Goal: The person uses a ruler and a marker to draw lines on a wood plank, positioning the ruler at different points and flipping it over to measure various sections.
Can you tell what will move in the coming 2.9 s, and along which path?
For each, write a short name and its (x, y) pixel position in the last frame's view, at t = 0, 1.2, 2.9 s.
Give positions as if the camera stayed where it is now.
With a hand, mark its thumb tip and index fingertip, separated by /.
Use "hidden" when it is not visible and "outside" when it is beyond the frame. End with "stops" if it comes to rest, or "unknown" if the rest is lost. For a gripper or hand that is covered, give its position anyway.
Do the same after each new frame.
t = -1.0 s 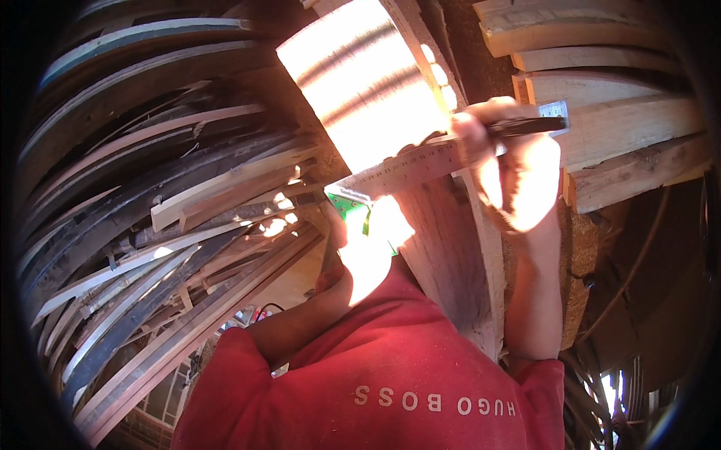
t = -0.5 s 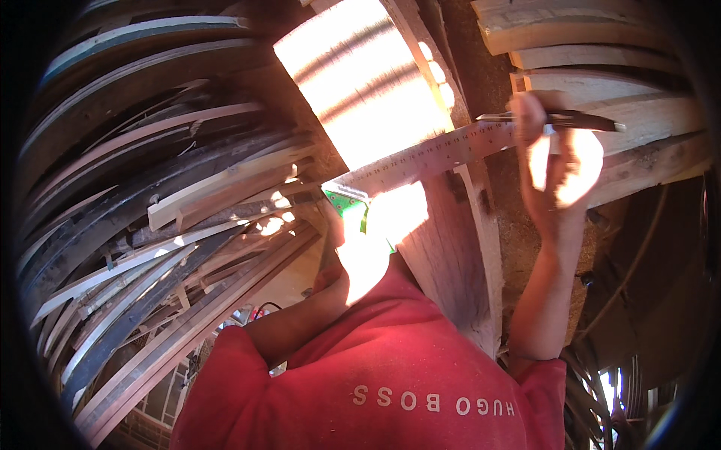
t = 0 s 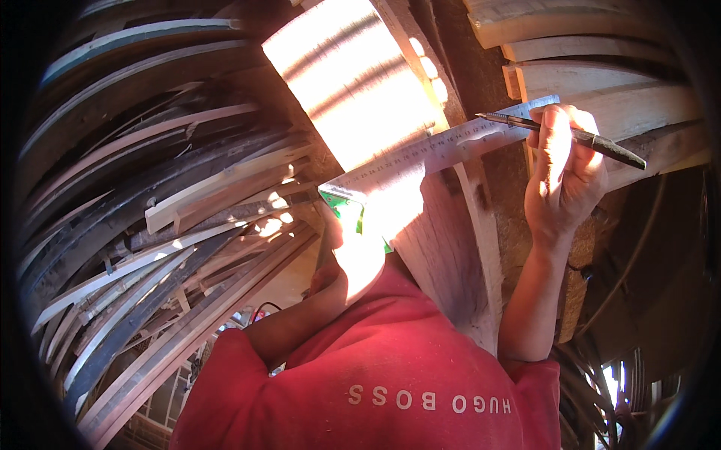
black marker pen: (567, 135) (533, 137) (514, 128)
left hand: (348, 212)/(370, 205) (351, 215)/(366, 193) (335, 205)/(365, 207)
right hand: (546, 120)/(543, 107) (504, 123)/(500, 118) (470, 138)/(471, 116)

